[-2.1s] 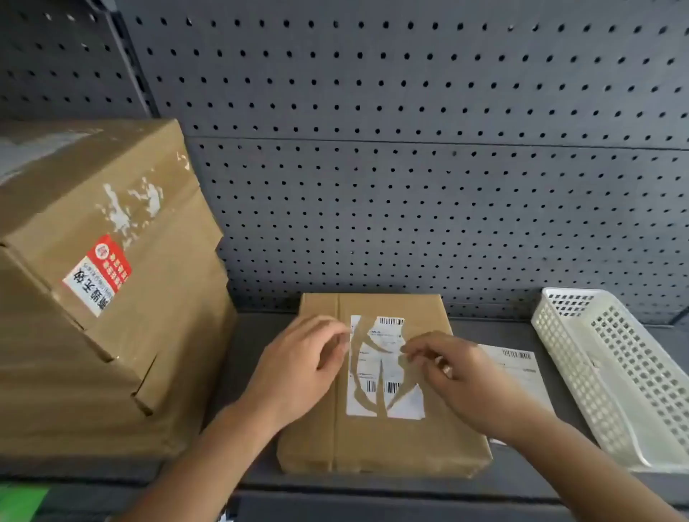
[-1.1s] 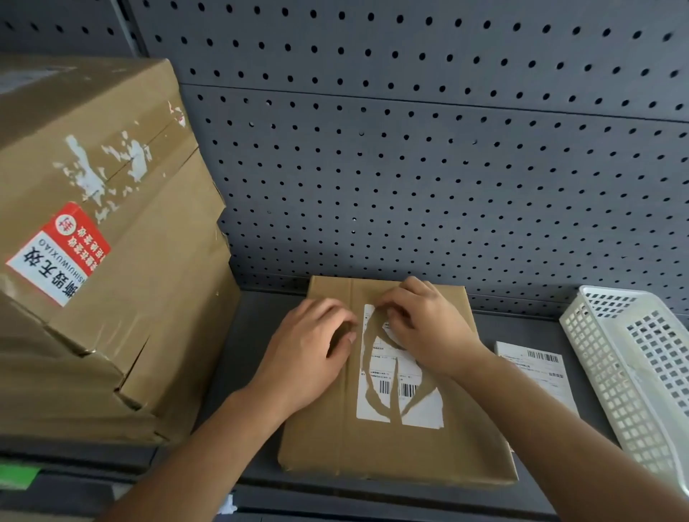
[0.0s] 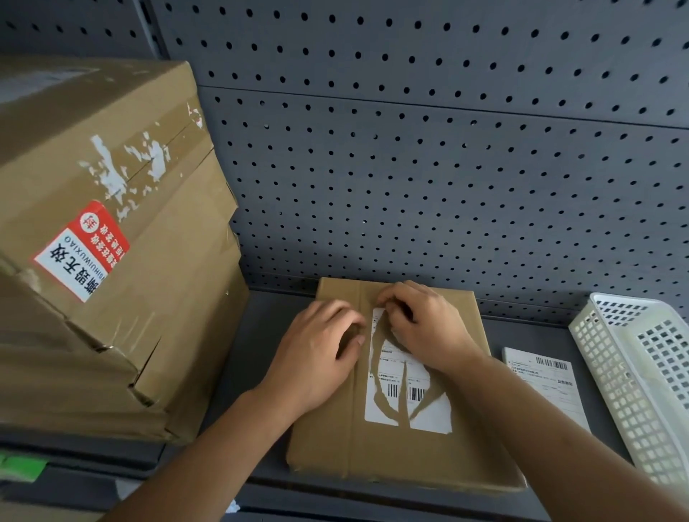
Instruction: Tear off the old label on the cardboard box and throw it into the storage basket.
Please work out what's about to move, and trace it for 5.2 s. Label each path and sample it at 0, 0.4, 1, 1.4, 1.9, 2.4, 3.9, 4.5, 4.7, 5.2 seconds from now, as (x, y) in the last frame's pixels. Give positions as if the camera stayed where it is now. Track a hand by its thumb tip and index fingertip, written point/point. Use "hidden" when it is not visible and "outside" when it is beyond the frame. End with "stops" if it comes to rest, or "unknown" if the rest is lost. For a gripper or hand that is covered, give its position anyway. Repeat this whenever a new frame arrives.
long white label strip: (371, 361) (371, 361) (372, 350) (371, 350) (370, 362) (378, 346) (370, 393) stops
right hand: (392, 304)/(379, 305) (382, 311)/(376, 306) (376, 310)/(379, 304) (379, 310)/(376, 305) (386, 339)/(378, 343) (398, 324)/(398, 329) (392, 368)/(370, 375) stops

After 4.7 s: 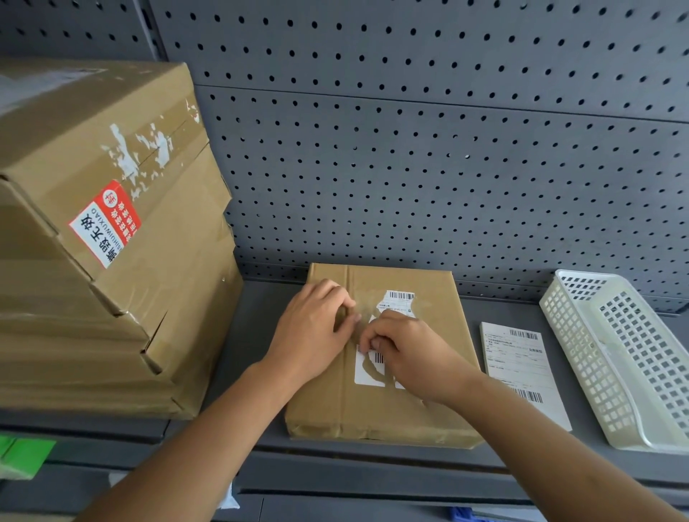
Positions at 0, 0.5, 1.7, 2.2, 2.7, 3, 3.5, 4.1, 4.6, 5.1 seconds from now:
long white label strip: (360, 364) (360, 364) (362, 374) (361, 372) (363, 375) (374, 384) (373, 381) (428, 350) stops
left hand: (356, 314)/(348, 310) (356, 314)/(348, 309) (338, 316)/(349, 308) (356, 312)/(349, 308) (356, 312)/(349, 308) (356, 311)/(348, 308) (357, 312)/(348, 310) stops
right hand: (381, 338)/(362, 350) (378, 338)/(359, 346) (363, 336)/(355, 334) (371, 350)/(373, 352) (376, 361)/(375, 369) (419, 369)/(417, 384) (370, 388)/(361, 374) (424, 343)/(430, 350) (432, 352)/(427, 346) (440, 357)/(427, 352)

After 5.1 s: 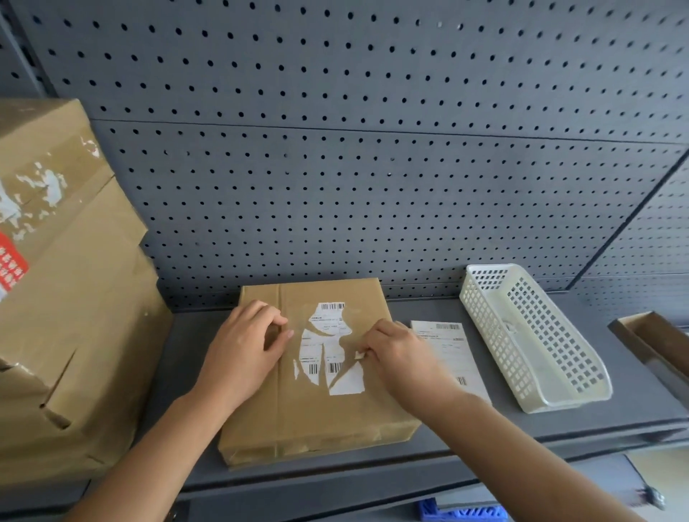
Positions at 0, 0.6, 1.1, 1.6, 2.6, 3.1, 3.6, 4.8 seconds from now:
long white label strip: (361, 354) (524, 300) (509, 325) (505, 324) (512, 319) stops
left hand: (291, 332)/(283, 327) (292, 334)/(300, 328) (324, 351)/(331, 339) (324, 352)/(331, 341) (300, 331)/(308, 323) (288, 332)/(298, 324) stops
right hand: (373, 359)/(361, 355) (531, 302)/(527, 299) (532, 330)/(516, 327) (520, 334)/(512, 337) (416, 302)/(401, 300) (317, 353)/(300, 361) (309, 355)/(295, 361) (304, 359)/(294, 360)

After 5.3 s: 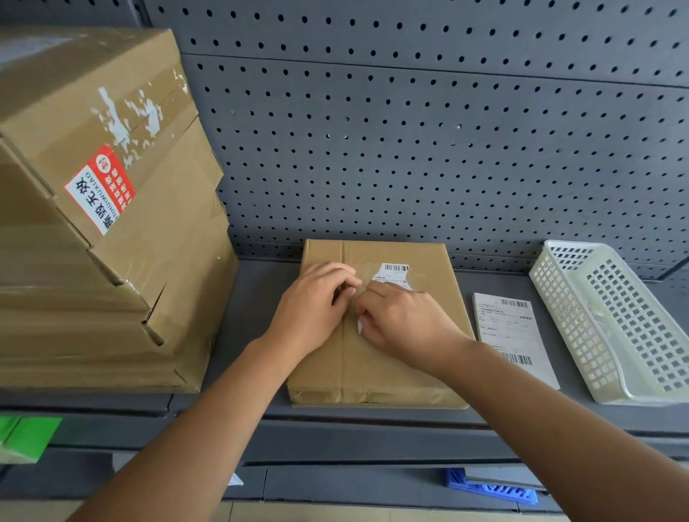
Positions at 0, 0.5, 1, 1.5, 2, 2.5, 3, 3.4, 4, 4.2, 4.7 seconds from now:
tiny white label sliver: (360, 326) (359, 329) (361, 325) (385, 329) hidden hidden hidden hidden hidden hidden hidden
left hand: (350, 288)/(359, 284) (346, 290)/(358, 289) (351, 288)/(358, 284) (348, 288)/(358, 285) (354, 290)/(371, 292) (358, 292)/(376, 295) (361, 291)/(378, 292) (360, 285)/(376, 277) (359, 285)/(370, 274) stops
right hand: (368, 313)/(368, 316) (369, 323)/(368, 318) (368, 321)/(365, 317) (390, 328)/(387, 332) (565, 288)/(562, 295) (603, 315)/(593, 322) (595, 308)/(595, 319) (516, 259)/(500, 260) (398, 256)/(382, 258) (397, 257)/(383, 262) (402, 260)/(392, 268)

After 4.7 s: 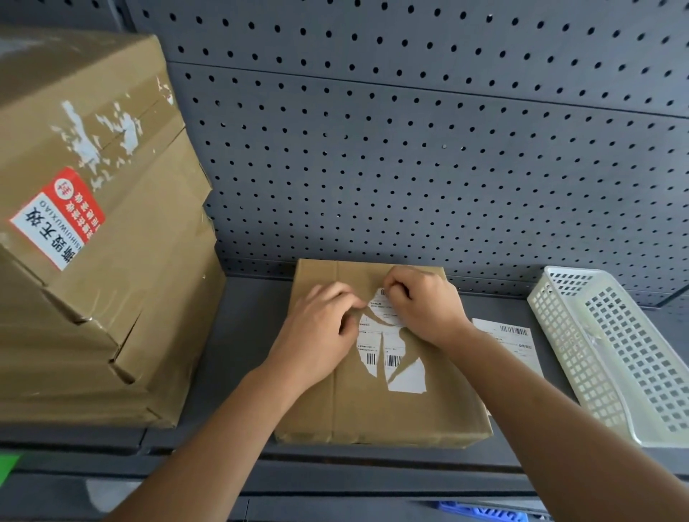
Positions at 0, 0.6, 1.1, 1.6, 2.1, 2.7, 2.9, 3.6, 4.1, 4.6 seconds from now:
white label scrap with barcode: (383, 292) (383, 292) (383, 292) (384, 292) (383, 291) (384, 291) (385, 291) (433, 291) (506, 289) (617, 323)
right hand: (399, 284)/(389, 292) (401, 284)/(389, 293) (402, 287)/(390, 296) (401, 287)/(390, 294) (388, 283)/(383, 286) (386, 290)/(377, 285) (389, 286)/(382, 289) (451, 287)/(443, 292) (505, 281)/(508, 283) (625, 330)/(616, 322)

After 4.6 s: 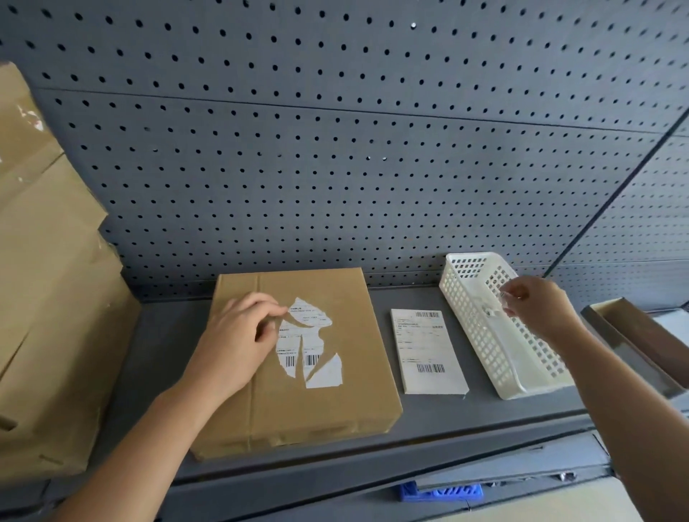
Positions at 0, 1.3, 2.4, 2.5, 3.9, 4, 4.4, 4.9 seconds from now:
white label scrap with print: (315, 316) (315, 316) (315, 316) (315, 316) (315, 321) (315, 320) (314, 315) (331, 324)
right hand: (509, 300)/(502, 294) (504, 283)/(490, 282) (315, 295)/(306, 303) (317, 293)/(306, 301) (304, 293)/(305, 290) (303, 294)/(305, 291) (302, 299)/(299, 300) (350, 321)/(342, 325)

